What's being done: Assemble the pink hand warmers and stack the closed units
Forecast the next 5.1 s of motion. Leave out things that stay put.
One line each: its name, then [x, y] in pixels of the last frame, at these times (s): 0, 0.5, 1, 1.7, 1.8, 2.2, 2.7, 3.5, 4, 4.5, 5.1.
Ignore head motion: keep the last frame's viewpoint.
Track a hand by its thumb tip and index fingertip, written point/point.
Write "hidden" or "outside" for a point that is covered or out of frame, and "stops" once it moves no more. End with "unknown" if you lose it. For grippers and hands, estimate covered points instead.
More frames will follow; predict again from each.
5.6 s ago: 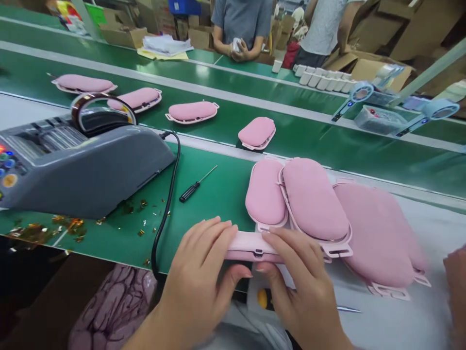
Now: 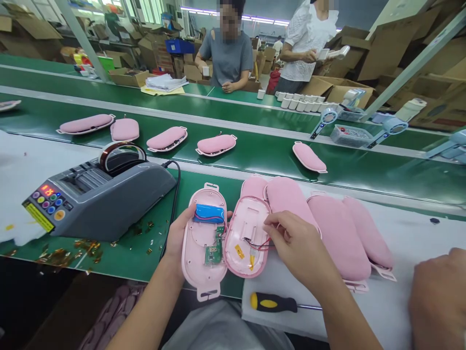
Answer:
pink hand warmer: [224, 240] [228, 241] [227, 241] [222, 239] [212, 239] [210, 254] [233, 252] [227, 264] [227, 260] [231, 259] [230, 256]
left hand: [200, 204]/[226, 208] [220, 203]/[230, 203] [219, 208]/[218, 195] [215, 216]/[218, 211] [196, 203]/[213, 212] [188, 208]/[234, 207] unknown
right hand: [269, 226]/[266, 232] [244, 241]/[244, 248] [239, 235]/[232, 232] [243, 233]/[219, 224] [236, 233]/[218, 221] [222, 222]/[230, 211] [256, 233]/[253, 215] [246, 246]/[233, 250] [235, 235]/[231, 246] [234, 237]/[242, 245] [249, 217]/[243, 227]

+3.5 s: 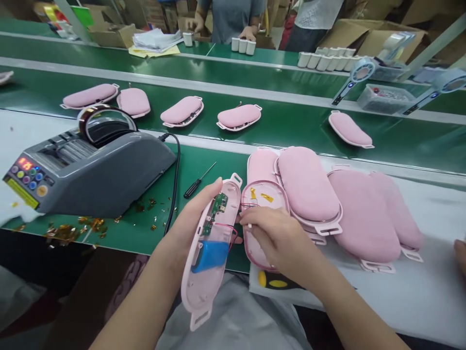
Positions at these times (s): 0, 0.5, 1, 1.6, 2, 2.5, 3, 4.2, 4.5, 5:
pink hand warmer: [233, 243] [232, 240] [237, 238] [236, 235] [236, 238] [248, 223] [245, 223] [232, 220] [244, 218] [243, 222]
left hand: [225, 182]/[245, 199] [225, 191]/[239, 191] [229, 189]/[242, 191] [222, 180]/[249, 190] [213, 181]/[254, 199] unknown
right hand: [254, 224]/[239, 228] [241, 212]/[237, 224] [240, 215]/[249, 224] [258, 192]/[251, 204] [253, 207]/[247, 213] [269, 208]/[257, 211] [267, 200]/[263, 214] [241, 205]/[240, 215] [238, 202]/[243, 211] [281, 279]/[274, 275]

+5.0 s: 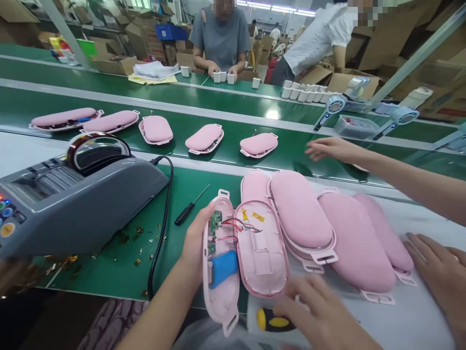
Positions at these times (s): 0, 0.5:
left hand: [219, 203]/[230, 210] [215, 207]/[220, 214]
right hand: [284, 320]/[276, 316] [220, 208]/[214, 218]

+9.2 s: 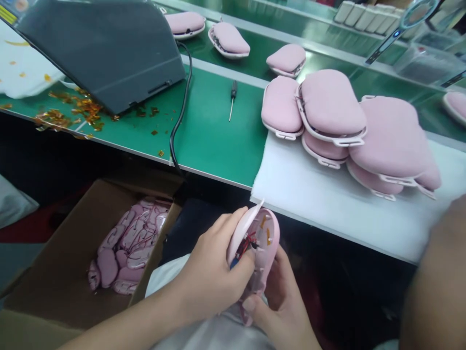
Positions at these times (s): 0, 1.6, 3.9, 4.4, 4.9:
pink hand warmer: [253, 255] [229, 240] [182, 309] [199, 303] [270, 268]
left hand: [247, 246]/[255, 210] [248, 271]/[230, 200] unknown
right hand: [247, 297]/[260, 240] [356, 236]/[329, 207] unknown

